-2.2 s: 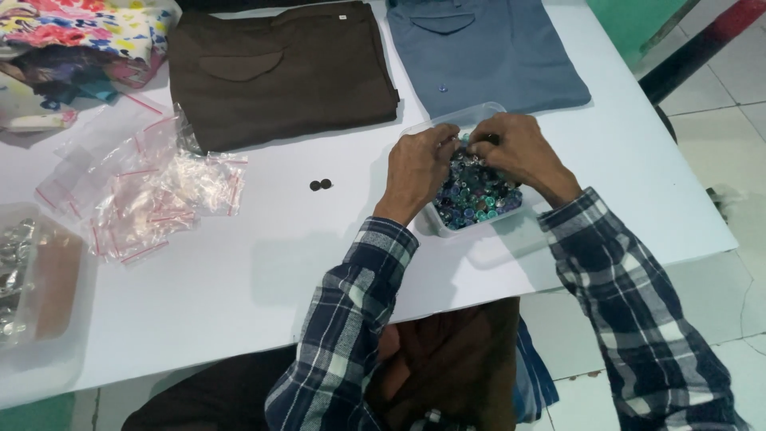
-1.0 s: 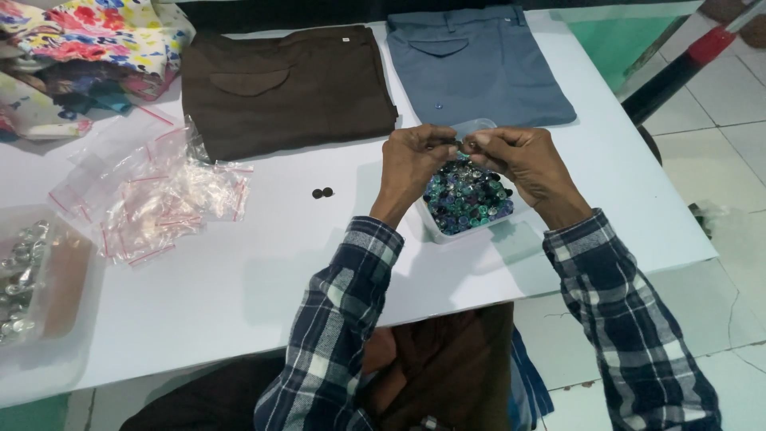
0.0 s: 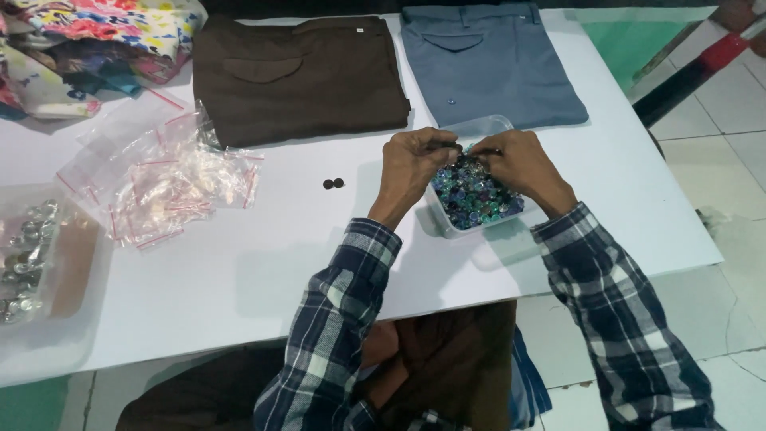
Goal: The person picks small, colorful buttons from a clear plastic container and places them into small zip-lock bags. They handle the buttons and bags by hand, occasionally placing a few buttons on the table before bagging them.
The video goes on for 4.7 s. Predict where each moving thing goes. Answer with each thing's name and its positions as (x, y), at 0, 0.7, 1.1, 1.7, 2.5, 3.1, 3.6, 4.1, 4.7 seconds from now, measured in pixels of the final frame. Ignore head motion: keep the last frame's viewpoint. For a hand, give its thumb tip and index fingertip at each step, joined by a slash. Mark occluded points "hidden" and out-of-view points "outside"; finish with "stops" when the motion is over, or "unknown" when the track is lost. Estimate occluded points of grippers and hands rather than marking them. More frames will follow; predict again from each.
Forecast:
dark round button: (458, 148) (460, 146) (458, 150) (321, 203) (323, 187) (318, 185) (315, 184) stops
glossy grey-brown button: hidden (477, 147) (467, 140) (339, 198) (327, 185) stops
left hand: (453, 154)/(459, 138) (455, 151)/(460, 135) (460, 149)/(466, 133) (313, 205)/(315, 190) (318, 192)/(313, 168) (316, 191)/(313, 169) (315, 189)/(318, 173) (313, 189)/(317, 178) (308, 191)/(307, 190)
right hand: (479, 157)/(469, 153) (483, 147)/(481, 137) (469, 147)/(469, 137) (343, 197)/(337, 190) (330, 182)/(328, 171) stops

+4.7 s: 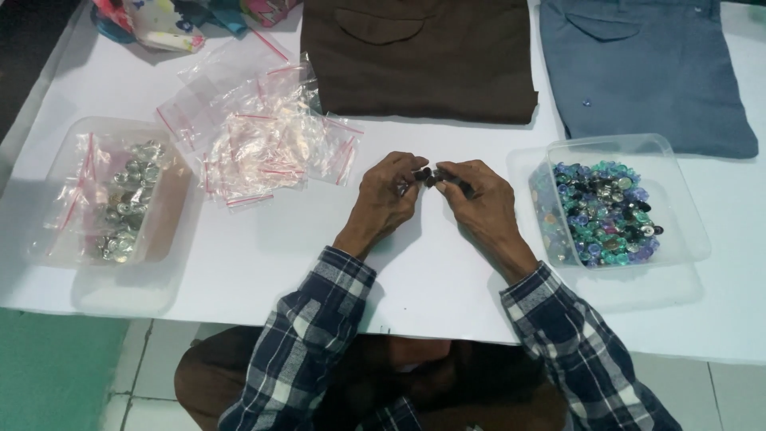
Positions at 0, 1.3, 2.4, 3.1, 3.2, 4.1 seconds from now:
dark round button: (420, 175) (434, 185) stops
left hand: (416, 183)/(417, 182) (429, 183)/(429, 159) (570, 183)/(580, 183) (582, 175)/(600, 162) (586, 176)/(604, 162) (590, 188)/(604, 174)
right hand: (443, 182)/(440, 166) (457, 210)/(460, 181) (627, 181)/(612, 170) (613, 186)/(595, 178) (621, 185)/(601, 180) (603, 181)/(583, 173)

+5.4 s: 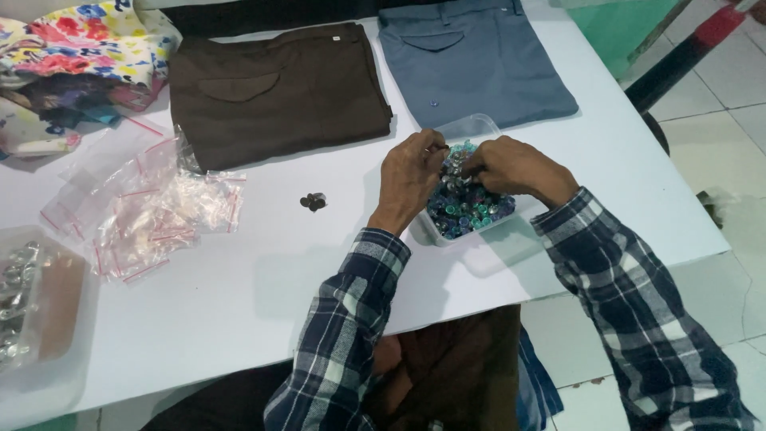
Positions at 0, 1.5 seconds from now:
right hand: (479, 176)/(465, 178) (466, 189)/(455, 181)

